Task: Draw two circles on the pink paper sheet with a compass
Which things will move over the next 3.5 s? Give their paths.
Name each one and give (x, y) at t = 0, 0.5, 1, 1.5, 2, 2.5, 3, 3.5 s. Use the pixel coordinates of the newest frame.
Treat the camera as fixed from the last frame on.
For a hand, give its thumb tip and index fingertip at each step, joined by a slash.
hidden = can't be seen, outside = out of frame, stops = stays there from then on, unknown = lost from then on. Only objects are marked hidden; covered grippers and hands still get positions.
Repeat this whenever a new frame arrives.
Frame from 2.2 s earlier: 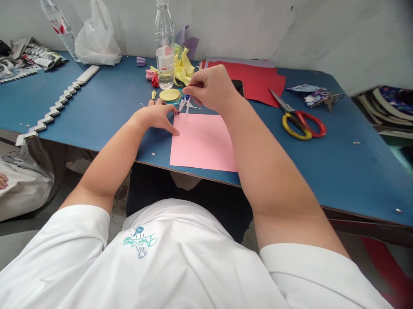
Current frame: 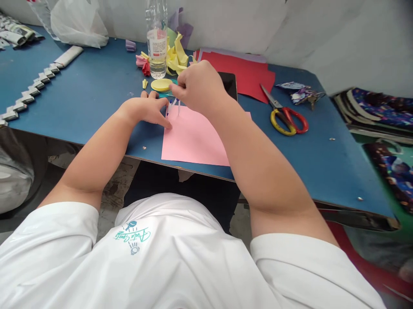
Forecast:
white and blue drawing compass: (176, 102) (184, 106) (191, 96) (183, 93) (181, 95) (173, 97) (175, 101) (177, 103)
left hand: (172, 129)/(165, 108) (174, 135)/(168, 104) (174, 135)/(169, 103) (174, 135)/(168, 102) (174, 135)/(169, 97) (174, 136)/(167, 91) (174, 136)/(168, 104) (174, 136)/(170, 104)
right hand: (176, 85)/(180, 98) (184, 94)/(197, 97) (188, 84)/(191, 87) (173, 84)/(177, 86) (176, 83)/(172, 86) (171, 89)/(165, 93) (180, 96)/(172, 100) (186, 91)/(174, 97)

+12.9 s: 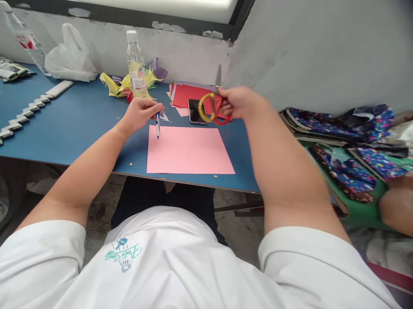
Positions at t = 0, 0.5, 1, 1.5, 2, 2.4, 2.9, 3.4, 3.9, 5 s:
white and blue drawing compass: (157, 122) (158, 123) (159, 124) (162, 124) (163, 125) (157, 126) (159, 125) (167, 126) (169, 119) (165, 119)
red and yellow handled scissors: (216, 99) (187, 105) (158, 111) stops
left hand: (167, 105)/(161, 111) (167, 106)/(156, 111) (170, 107)/(158, 112) (169, 114)/(158, 115) (161, 129)/(157, 120) (149, 132)/(145, 126) (151, 131)/(148, 127) (152, 132)/(150, 128) (153, 130)/(150, 127) (156, 129)/(156, 126)

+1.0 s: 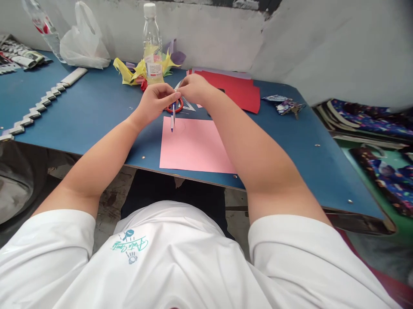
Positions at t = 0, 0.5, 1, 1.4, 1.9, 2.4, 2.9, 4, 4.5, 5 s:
white and blue drawing compass: (174, 115) (177, 115) (178, 116) (172, 117) (173, 115) (182, 117) (184, 110) (181, 109) (181, 110) (234, 67)
pink paper sheet: (201, 146) (201, 146) (201, 146) (201, 146) (201, 146) (201, 146) (201, 146) (201, 146) (201, 146) (200, 131)
left hand: (187, 95)/(172, 101) (185, 103)/(173, 104) (175, 120)/(170, 111) (162, 123)/(158, 117) (164, 122)/(161, 118) (165, 123)/(162, 119) (166, 121)/(163, 118) (169, 120)/(169, 117) (168, 124)/(172, 117) unknown
right hand: (174, 97)/(180, 92) (173, 102)/(179, 103) (168, 103)/(178, 107) (166, 105)/(171, 109) (170, 106)/(175, 108) (191, 104)/(183, 108) (190, 97)/(179, 98) (186, 101)/(173, 102) (184, 103)/(173, 102) (238, 48)/(236, 52)

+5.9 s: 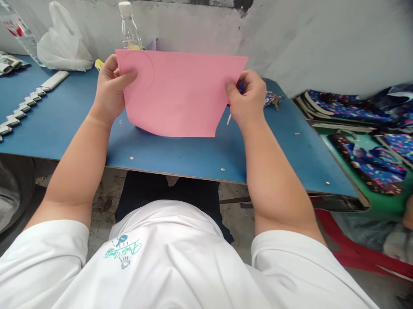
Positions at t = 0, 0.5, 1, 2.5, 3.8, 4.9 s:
white and blue drawing compass: (236, 96) (251, 83) hidden (238, 124) (240, 108) (163, 126)
pink paper sheet: (179, 93) (185, 82) (187, 82) (187, 126) (191, 147) (191, 147)
left hand: (142, 80)/(131, 68) (149, 78)/(138, 70) (154, 89)/(145, 77) (148, 119)/(147, 112) (155, 122)/(155, 116) (159, 125)/(158, 117)
right hand: (222, 79)/(224, 87) (222, 85)/(237, 45) unknown

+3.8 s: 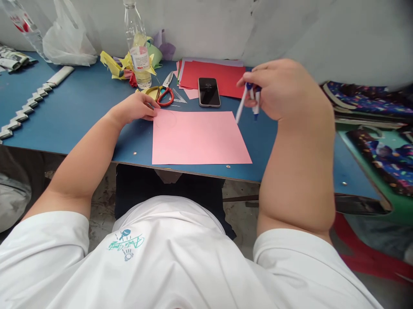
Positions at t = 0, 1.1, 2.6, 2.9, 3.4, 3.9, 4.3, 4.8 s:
white and blue drawing compass: (248, 100) (166, 119) (168, 123) (169, 118) (170, 120) stops
right hand: (240, 83)/(241, 90) (157, 104)/(180, 110) (159, 129)/(167, 122) (156, 123)/(169, 120) (155, 124)/(170, 121) stops

